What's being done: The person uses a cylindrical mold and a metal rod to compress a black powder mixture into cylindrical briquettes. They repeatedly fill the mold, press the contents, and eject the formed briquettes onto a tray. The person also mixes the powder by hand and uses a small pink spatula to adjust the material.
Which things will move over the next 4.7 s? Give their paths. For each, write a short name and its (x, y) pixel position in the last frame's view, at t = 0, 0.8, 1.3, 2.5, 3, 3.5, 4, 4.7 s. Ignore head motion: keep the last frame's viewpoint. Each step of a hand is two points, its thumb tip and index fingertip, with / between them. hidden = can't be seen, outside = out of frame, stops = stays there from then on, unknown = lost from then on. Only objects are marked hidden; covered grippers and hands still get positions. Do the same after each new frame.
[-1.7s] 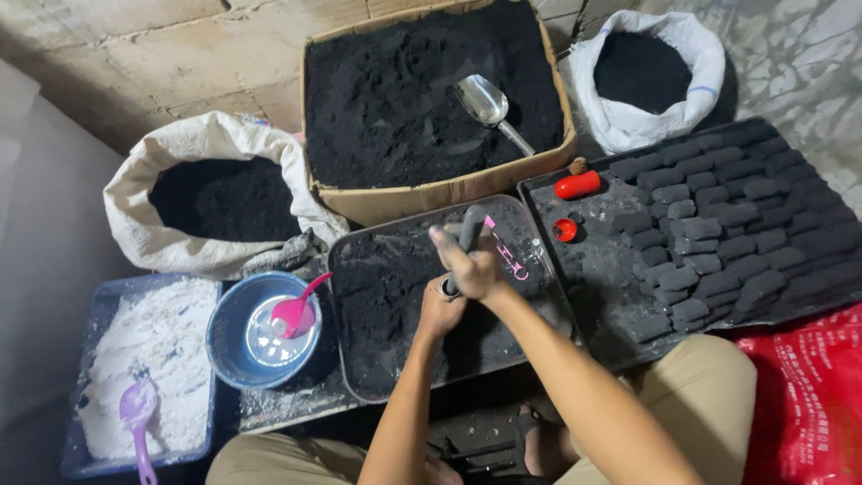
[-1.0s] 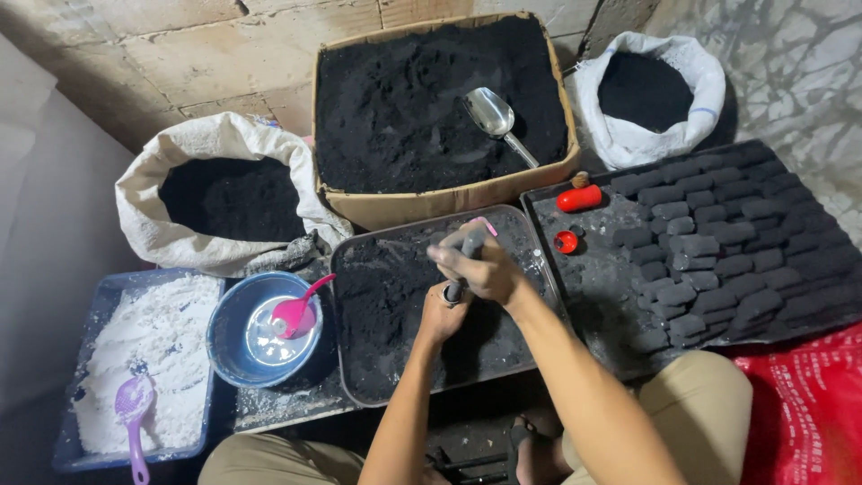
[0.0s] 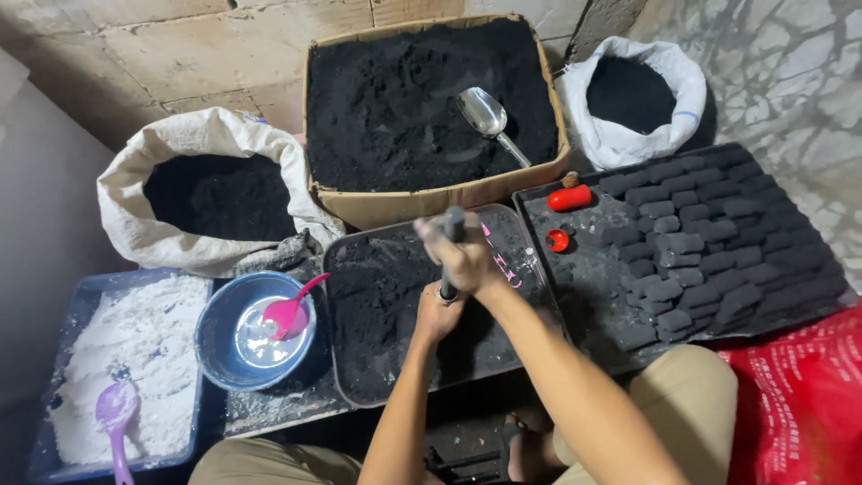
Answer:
dark gray metal rod: (451, 252) (464, 249) (455, 247) (465, 245) (477, 248) (463, 263) (461, 259) (471, 248)
right hand: (419, 224)/(436, 264) (432, 219)/(460, 257) (423, 212)/(438, 255) (446, 207)/(451, 252) (463, 201)/(467, 249) (431, 237)/(450, 277) (427, 246)/(449, 276) (454, 210)/(462, 254)

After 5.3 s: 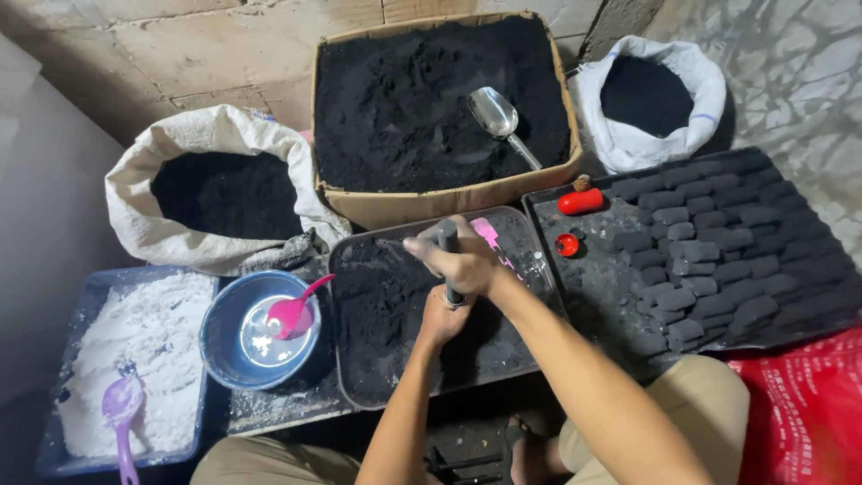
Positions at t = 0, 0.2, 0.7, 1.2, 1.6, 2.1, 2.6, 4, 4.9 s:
dark gray metal rod: (451, 261) (452, 257) (467, 254) (461, 270) (445, 256) (471, 264) stops
right hand: (403, 245)/(438, 277) (419, 234)/(437, 275) (453, 213)/(459, 260) (427, 256)/(452, 287) (408, 236)/(433, 271) (437, 238)/(460, 276) (457, 222)/(476, 267) (461, 218)/(471, 267) (460, 222)/(464, 270)

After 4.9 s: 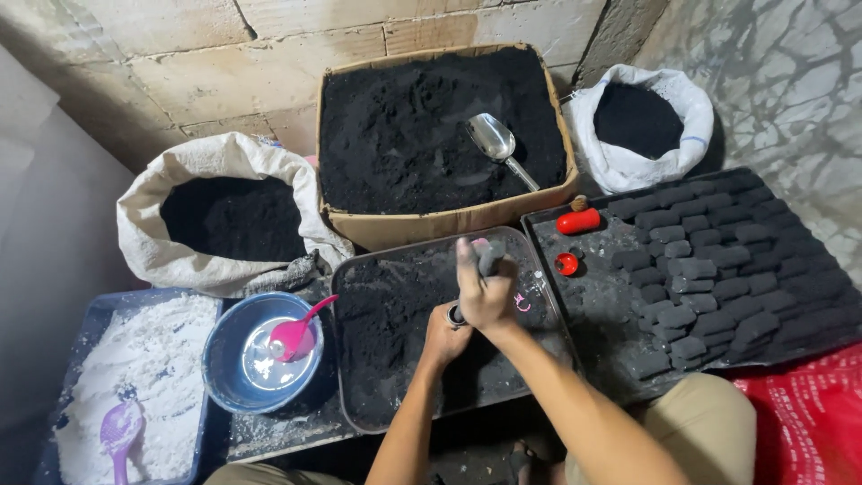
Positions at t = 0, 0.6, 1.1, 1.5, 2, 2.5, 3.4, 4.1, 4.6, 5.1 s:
dark gray metal rod: (478, 278) (463, 286) (469, 269) (465, 276) (463, 279) (477, 267) (468, 284) (461, 267) (468, 274) (458, 284)
right hand: (463, 240)/(467, 286) (426, 277)/(457, 307) (438, 236)/(456, 279) (435, 253)/(458, 288) (433, 256)/(453, 292) (463, 230)/(467, 271) (432, 269)/(459, 302) (435, 242)/(442, 284) (436, 245)/(452, 287) (419, 274)/(447, 304)

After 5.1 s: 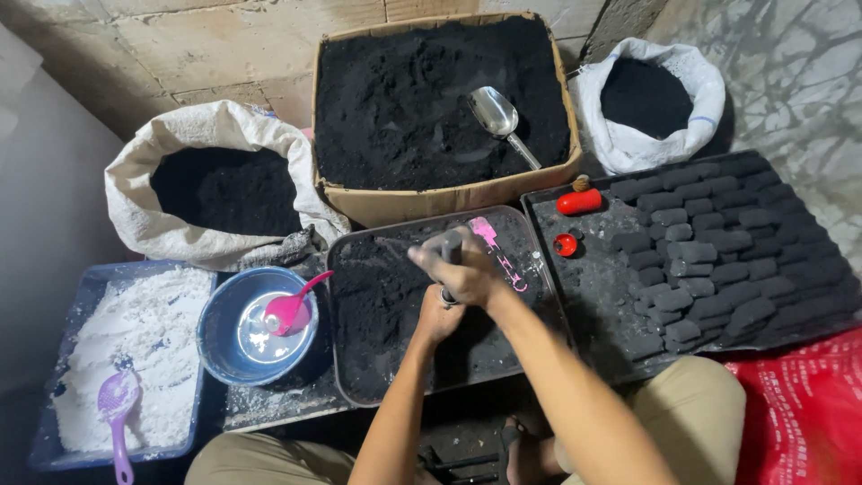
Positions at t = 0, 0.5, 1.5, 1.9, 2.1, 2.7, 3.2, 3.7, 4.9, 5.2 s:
dark gray metal rod: (451, 264) (464, 268) (461, 254) (462, 254) (449, 261) (473, 255) (460, 257) (470, 270) (466, 253) (461, 258)
right hand: (412, 254)/(440, 284) (424, 255)/(455, 287) (431, 225)/(446, 268) (431, 227)/(451, 271) (411, 247)/(435, 279) (440, 229)/(466, 265) (434, 234)/(441, 255) (437, 249)/(446, 280) (424, 223)/(455, 267) (426, 238)/(449, 277)

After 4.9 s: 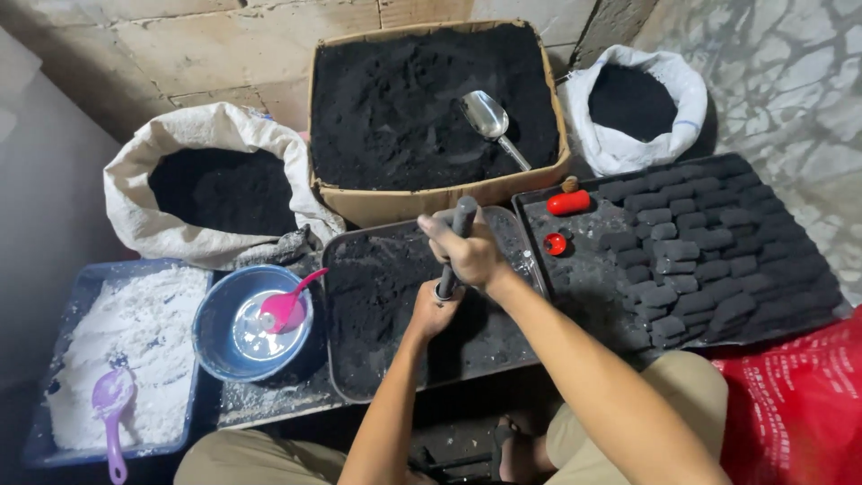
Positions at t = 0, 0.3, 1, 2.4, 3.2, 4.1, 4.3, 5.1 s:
dark gray metal rod: (457, 247) (452, 252) (450, 261) (465, 264) (518, 334) (471, 345) (472, 342) (456, 340)
silver cylindrical mold: (442, 295) (441, 296) (442, 296) (442, 295) (449, 304) (407, 297) (408, 298) (407, 309)
left hand: (459, 290)/(451, 302) (457, 292)/(452, 303) (459, 292)/(453, 303) (454, 301)/(443, 295) (452, 287)/(448, 308) (410, 269)/(417, 285) (408, 271)/(416, 285) (403, 288)/(412, 298)
right hand: (416, 218)/(446, 260) (418, 233)/(440, 271) (414, 240)/(436, 274) (437, 238)/(453, 273) (501, 333)/(501, 323) (482, 360)/(482, 353) (480, 352)/(484, 354) (457, 348)/(455, 340)

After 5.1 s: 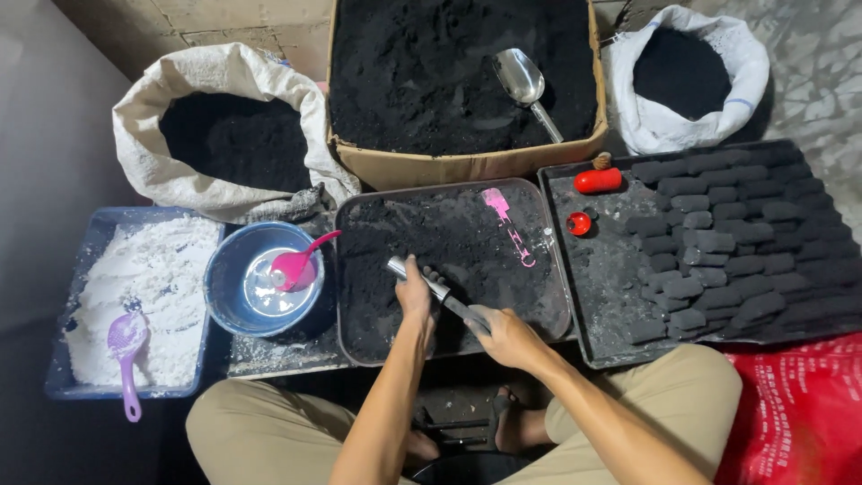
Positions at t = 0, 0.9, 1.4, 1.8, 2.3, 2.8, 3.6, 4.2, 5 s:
dark gray metal rod: (469, 315) (470, 316) (488, 317) (505, 290) (485, 262) (493, 270) stops
silver cylindrical mold: (419, 278) (446, 293) (465, 299) (476, 267) (462, 245) stops
black cylindrical briquette: hidden (408, 260) (405, 265) (405, 265) (405, 265) (402, 258) (547, 226) (651, 202) hidden
left hand: (417, 256)/(424, 267) (447, 267)/(455, 281) (452, 260)/(457, 286) (417, 282)/(381, 262) (429, 289)/(388, 253) (424, 290)/(388, 251) (427, 280)/(390, 250) stops
right hand: (470, 323)/(467, 315) (467, 330)/(475, 328) (475, 325)/(485, 312) (490, 296)/(498, 282) (480, 272)/(485, 251) (411, 276)/(412, 249) (514, 219)/(522, 200) (656, 221)/(661, 199) (662, 198)/(652, 203)

